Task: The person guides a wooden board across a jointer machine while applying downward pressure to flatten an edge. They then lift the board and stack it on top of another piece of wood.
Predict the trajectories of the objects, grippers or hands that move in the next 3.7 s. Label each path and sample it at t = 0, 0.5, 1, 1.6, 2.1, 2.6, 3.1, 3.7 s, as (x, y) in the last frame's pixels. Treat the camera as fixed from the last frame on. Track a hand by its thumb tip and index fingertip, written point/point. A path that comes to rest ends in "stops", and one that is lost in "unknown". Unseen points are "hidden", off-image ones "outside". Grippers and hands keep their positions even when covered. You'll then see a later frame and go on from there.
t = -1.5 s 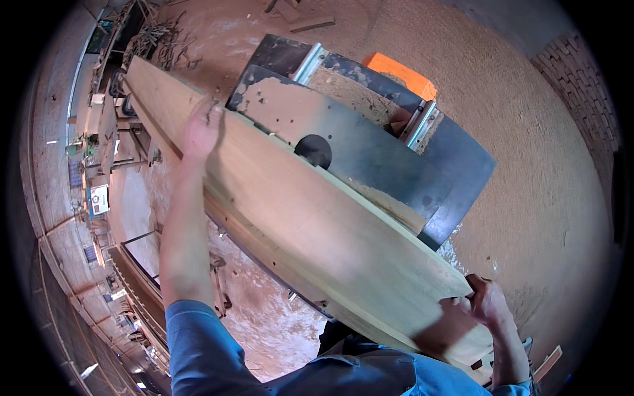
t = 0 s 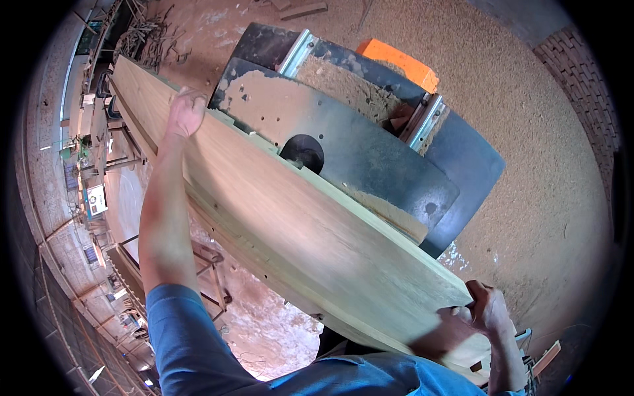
right hand: (449, 311)/(471, 296) (448, 311)/(468, 293) (449, 313)/(471, 296) (456, 317)/(476, 301) stops

